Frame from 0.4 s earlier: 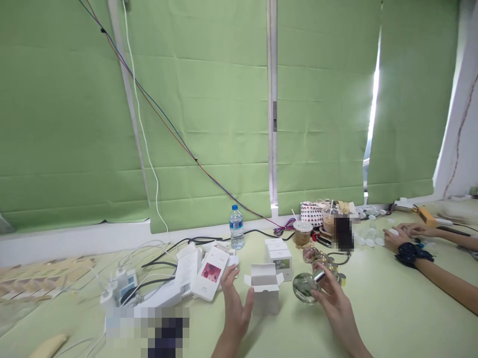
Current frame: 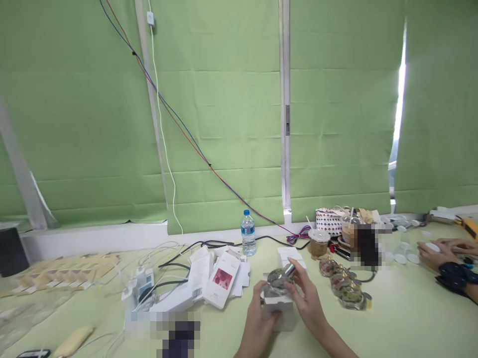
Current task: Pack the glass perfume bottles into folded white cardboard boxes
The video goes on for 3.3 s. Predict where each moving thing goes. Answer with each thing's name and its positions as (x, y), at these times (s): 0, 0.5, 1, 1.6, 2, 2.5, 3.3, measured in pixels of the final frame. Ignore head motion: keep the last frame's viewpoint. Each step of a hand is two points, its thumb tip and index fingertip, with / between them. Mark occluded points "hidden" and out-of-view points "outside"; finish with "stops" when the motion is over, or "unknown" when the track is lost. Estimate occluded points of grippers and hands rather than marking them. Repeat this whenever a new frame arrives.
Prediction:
round greenish glass perfume bottle: (278, 280) (276, 298) (276, 298) hidden hidden hidden hidden
left hand: (276, 314)/(268, 284) (281, 311)/(275, 290) (281, 311)/(275, 289) (279, 308)/(271, 284) (279, 303)/(260, 283) (277, 304)/(266, 288) (278, 308)/(271, 289)
right hand: (291, 282)/(289, 261) (290, 301)/(276, 286) (288, 304)/(276, 286) (287, 302)/(274, 293) (288, 301)/(276, 297) (292, 293)/(289, 296) (292, 291)/(284, 293)

